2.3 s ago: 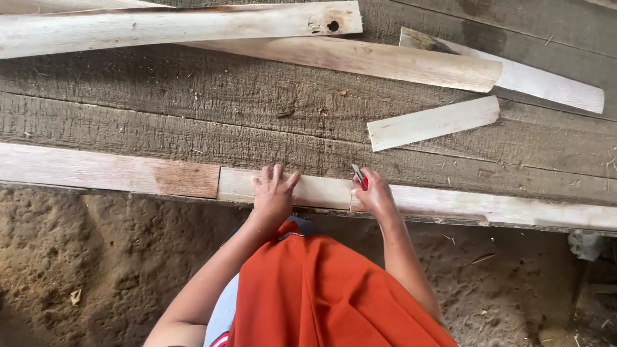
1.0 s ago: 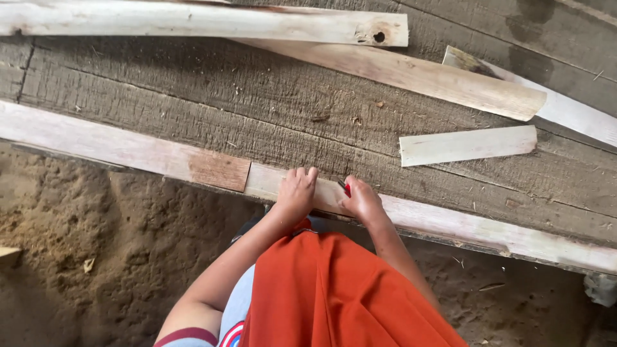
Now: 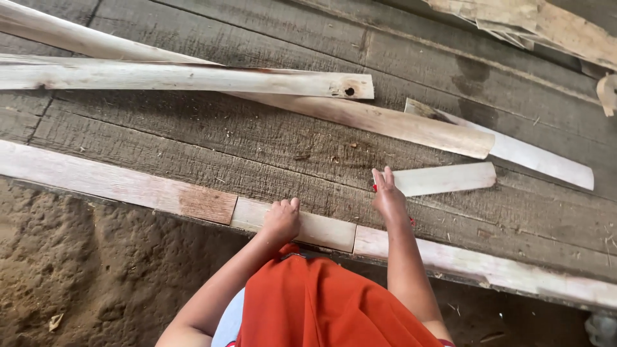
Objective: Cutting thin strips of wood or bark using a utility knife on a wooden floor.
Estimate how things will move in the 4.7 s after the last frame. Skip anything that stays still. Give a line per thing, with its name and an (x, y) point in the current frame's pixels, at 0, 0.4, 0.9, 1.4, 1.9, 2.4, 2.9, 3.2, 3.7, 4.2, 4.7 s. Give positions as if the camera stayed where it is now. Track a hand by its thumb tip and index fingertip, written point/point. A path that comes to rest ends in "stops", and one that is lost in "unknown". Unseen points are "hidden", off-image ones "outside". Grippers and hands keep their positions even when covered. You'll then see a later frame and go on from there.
red utility knife: (376, 189) (378, 179) (307, 143) (272, 125) (273, 113) (283, 107) (313, 133) (322, 150) (327, 167) (340, 171) (323, 162)
long pale wood strip with knot hole: (185, 77) (185, 77) (185, 77) (185, 77) (175, 41) (199, 34) stops
long tan wood strip: (265, 98) (265, 98) (265, 98) (265, 98) (265, 98) (228, 102) (289, 136) (327, 151) (322, 144) (318, 145) (314, 142)
short pale wood strip: (439, 179) (435, 187) (365, 195) stops
left hand: (294, 218)/(292, 210) (291, 217)/(288, 209) (274, 187)/(271, 182) (212, 99)/(220, 110) (234, 71)/(227, 69) (220, 109)/(210, 114) (255, 135)/(270, 141) (297, 168)/(297, 168) (272, 155)/(266, 130) (272, 157)/(265, 131) (268, 169)/(266, 136)
right hand: (386, 203)/(376, 170) (378, 184)/(377, 183) (306, 151)/(304, 140) (257, 114)/(261, 109) (267, 121)/(270, 106) (274, 118)/(281, 111) (306, 138)/(310, 129) (322, 157)/(320, 154) (326, 168)/(335, 147) (342, 175)/(347, 157) (322, 164)/(324, 163)

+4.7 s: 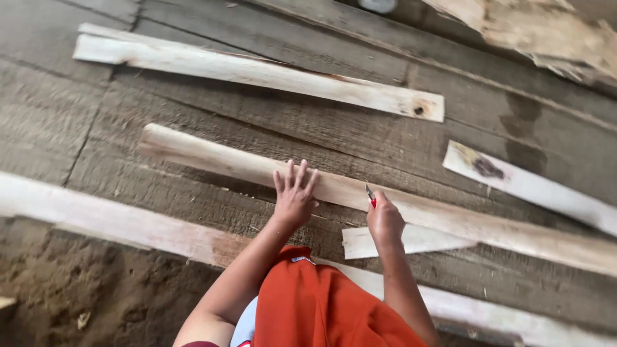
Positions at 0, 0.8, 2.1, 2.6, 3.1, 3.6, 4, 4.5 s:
red utility knife: (372, 200) (265, 154) (235, 103) (159, 170) (180, 118) (133, 108) (99, 98) (139, 110)
long pale wood strip with knot hole: (260, 74) (260, 74) (254, 89) (134, 130) (104, 140) (62, 132) (5, 115) (9, 112)
long tan wood strip: (381, 200) (328, 206) (284, 167) stops
left hand: (316, 206)/(316, 172) (219, 208)/(200, 181) (193, 202)/(168, 177) (127, 145)/(135, 145) (71, 150)/(83, 149) (81, 140)/(89, 140) (86, 130)/(98, 130) (98, 132)/(105, 132)
right hand: (372, 204)/(372, 201) (267, 159)/(260, 143) (234, 104)/(237, 95) (160, 172)/(149, 156) (169, 129)/(180, 132) (125, 120)/(131, 125) (86, 112)/(97, 115) (133, 126)/(139, 126)

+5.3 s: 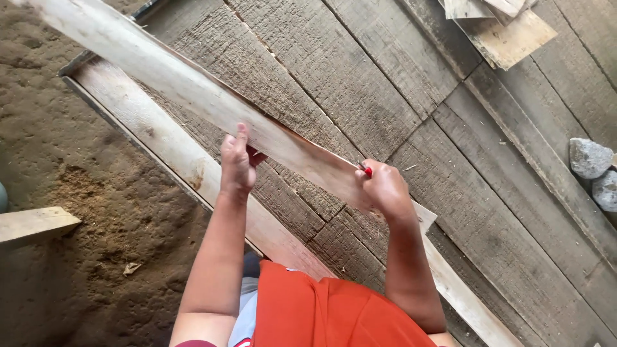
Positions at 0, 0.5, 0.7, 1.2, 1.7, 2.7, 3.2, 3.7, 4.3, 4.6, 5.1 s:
red utility knife: (366, 171) (359, 165) (347, 168) (363, 177) (378, 191) (405, 240) (385, 256) (381, 251) (359, 262) (385, 300) outside
long pale wood strip with knot hole: (227, 111) (218, 105) (234, 108) (242, 116) (279, 130) (361, 174) (351, 163) (355, 166) (383, 197) (406, 238) (414, 240)
long tan wood strip: (468, 304) (468, 304) (468, 304) (468, 304) (468, 304) (468, 304) outside (475, 337) (481, 345) stops
left hand: (239, 131)/(244, 135) (250, 128)/(255, 128) (279, 140)/(281, 140) (264, 136)/(269, 140) (277, 140)/(279, 145) (355, 186)/(363, 187) (305, 173)/(319, 139) (322, 178)/(350, 145) (367, 206)/(408, 185) (393, 267)/(420, 241) (408, 341)/(423, 323)
right hand: (356, 176)/(356, 174) (347, 167)/(353, 157) (330, 172)/(346, 138) (355, 183)/(365, 146) (365, 199)/(381, 160) (401, 246)/(412, 230) (375, 263)/(400, 233) (383, 257)/(395, 228) (355, 261)/(366, 245) (386, 302)/(383, 298) outside

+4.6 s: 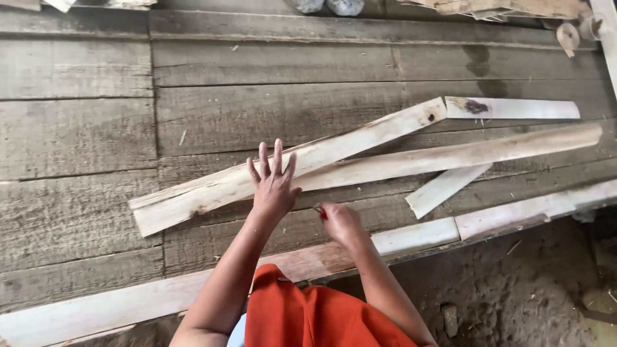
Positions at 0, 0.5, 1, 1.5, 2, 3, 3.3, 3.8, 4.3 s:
red utility knife: (322, 214) (415, 223) (450, 228) (429, 207) (409, 197) (493, 230) (541, 243) (588, 248) (597, 202)
long tan wood strip: (415, 162) (415, 162) (415, 162) (388, 170) (382, 166) (345, 133) stops
left hand: (298, 192)/(293, 156) (371, 216)/(369, 194) (396, 194)/(393, 178) (369, 186)/(368, 163) (368, 162)/(366, 154) (463, 218)/(461, 206) (502, 234)/(497, 224) (564, 237)/(555, 229) (602, 206)/(590, 202)
right hand: (322, 215)/(321, 214) (416, 226)/(414, 224) (453, 235)/(451, 231) (427, 213)/(430, 205) (404, 201)/(408, 190) (493, 232)/(489, 229) (542, 243)/(537, 237) (588, 246)/(583, 243) (595, 203)/(594, 200)

